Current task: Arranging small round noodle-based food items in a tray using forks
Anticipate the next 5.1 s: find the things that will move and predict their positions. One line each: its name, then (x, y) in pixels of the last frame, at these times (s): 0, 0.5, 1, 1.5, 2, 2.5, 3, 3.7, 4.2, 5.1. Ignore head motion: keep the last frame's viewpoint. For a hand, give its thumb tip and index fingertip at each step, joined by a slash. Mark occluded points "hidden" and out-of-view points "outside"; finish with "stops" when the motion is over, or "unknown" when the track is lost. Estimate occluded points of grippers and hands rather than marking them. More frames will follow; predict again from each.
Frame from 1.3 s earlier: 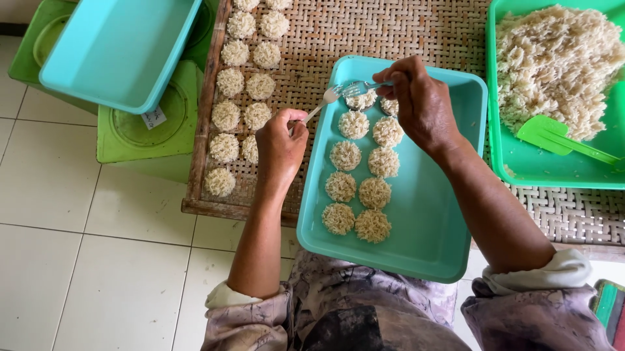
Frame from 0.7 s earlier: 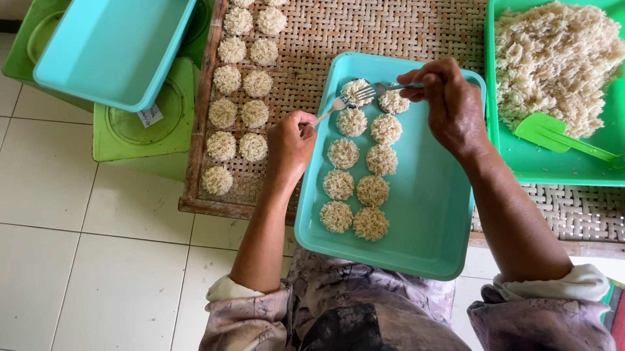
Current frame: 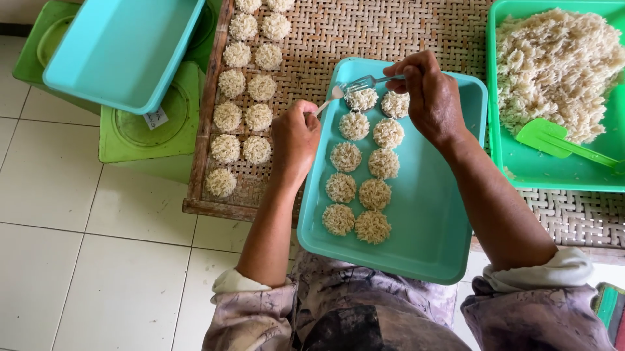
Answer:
small metal fork: (326, 102) (331, 110) (335, 112) (333, 111) (336, 106) (317, 105) (317, 108) (324, 112) (331, 109) (331, 102)
larger metal fork: (382, 79) (400, 74) (402, 85) (391, 86) (392, 86) (375, 82) (370, 81) (389, 88) (394, 76) (404, 73)
left hand: (314, 125)/(315, 113) (318, 127)/(319, 118) (320, 129)/(322, 121) (319, 126)/(319, 120) (318, 122)/(318, 113) (302, 121)/(302, 112) (303, 126)/(302, 118) (312, 129)/(312, 121) (318, 126)/(318, 118) (319, 118)/(318, 110)
right hand: (408, 66)/(404, 73) (428, 57)/(427, 65) (428, 71)/(425, 77) (415, 74)/(410, 79) (414, 76)/(409, 80) (396, 70)/(394, 75) (384, 62)/(382, 67) (417, 68)/(414, 75) (421, 57)/(419, 64) (434, 53)/(430, 61)

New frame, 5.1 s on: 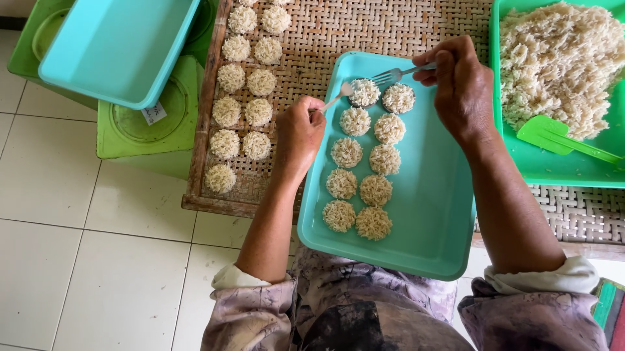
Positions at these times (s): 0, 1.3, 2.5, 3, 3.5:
small metal fork: (334, 99) (334, 102) (349, 106) (353, 107) (365, 104)
larger metal fork: (408, 71) (412, 75) (421, 77) (420, 82) (425, 86)
left hand: (322, 116)/(321, 108) (320, 118)/(321, 110) (336, 120)/(337, 113) (345, 121)/(345, 112) (352, 120)/(353, 109)
right hand: (439, 51)/(435, 59) (438, 57)/(435, 64) (444, 61)/(441, 67) (440, 66)/(437, 74) (453, 76)/(449, 80)

